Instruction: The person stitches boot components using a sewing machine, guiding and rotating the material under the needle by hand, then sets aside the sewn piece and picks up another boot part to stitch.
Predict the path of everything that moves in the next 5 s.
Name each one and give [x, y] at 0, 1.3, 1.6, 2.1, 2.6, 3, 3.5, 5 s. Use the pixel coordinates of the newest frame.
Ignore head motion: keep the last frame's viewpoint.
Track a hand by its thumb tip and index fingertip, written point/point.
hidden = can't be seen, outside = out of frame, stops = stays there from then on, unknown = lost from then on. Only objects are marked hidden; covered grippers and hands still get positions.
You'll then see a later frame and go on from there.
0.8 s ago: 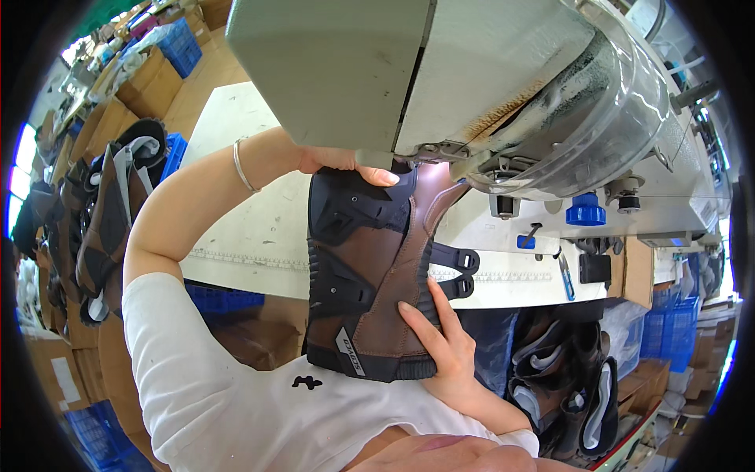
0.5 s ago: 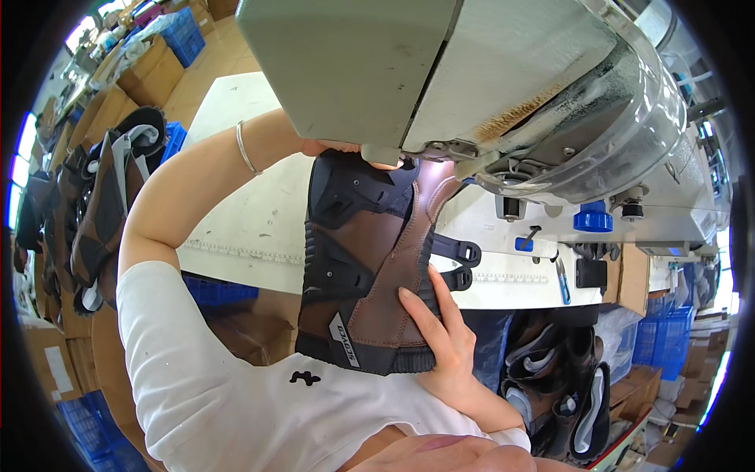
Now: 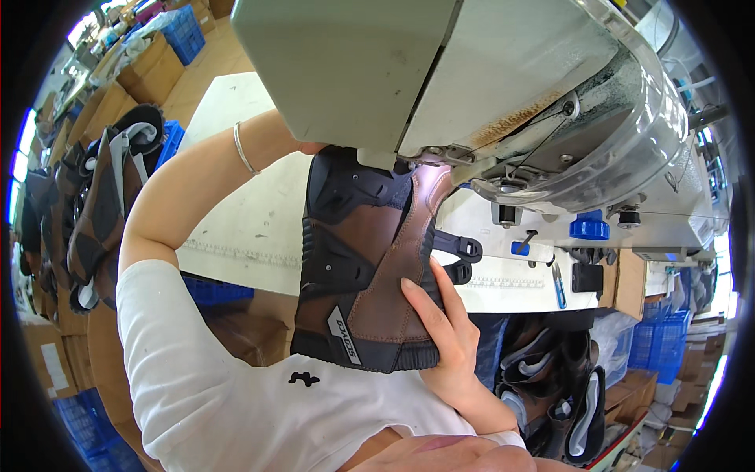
brown and black boot upper: [373, 240] [387, 244] [398, 242] [407, 242] [413, 237] [414, 235] [418, 230] [435, 222]
right hand: [412, 328]/[406, 283] [434, 309]/[433, 273] [458, 300]/[458, 263] [467, 289]/[468, 255] [467, 274]/[469, 243] [462, 265]/[466, 238] [478, 246]/[479, 224] [519, 214]/[537, 194]

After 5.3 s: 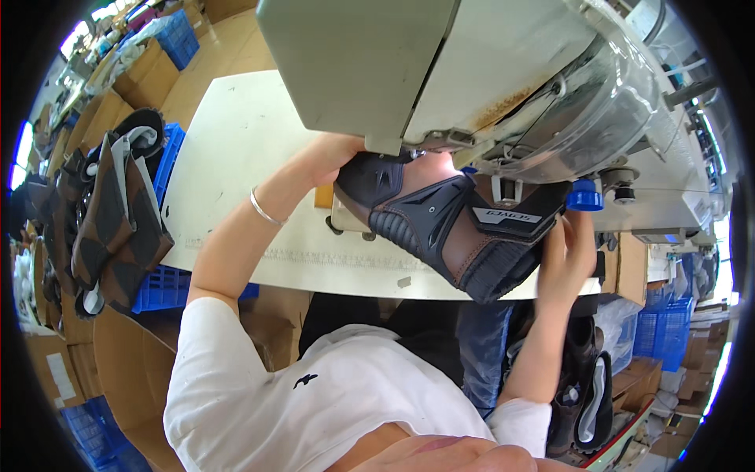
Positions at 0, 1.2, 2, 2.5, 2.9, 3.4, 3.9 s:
brown and black boot upper: [439, 209] [453, 193] [443, 191] [416, 188] [398, 200] [397, 203] [385, 189]
left hand: [394, 142]/[403, 126] [390, 157]/[393, 147] [390, 153]/[392, 146] [368, 217]/[372, 235] [380, 180]/[384, 163] [391, 176]/[391, 161] [368, 214]/[387, 184]
right hand: [550, 223]/[565, 202] [524, 226]/[523, 217] [540, 200]/[537, 192] [521, 118]/[527, 108] [500, 180]/[510, 172] [409, 213]/[409, 198] [457, 196]/[460, 180]

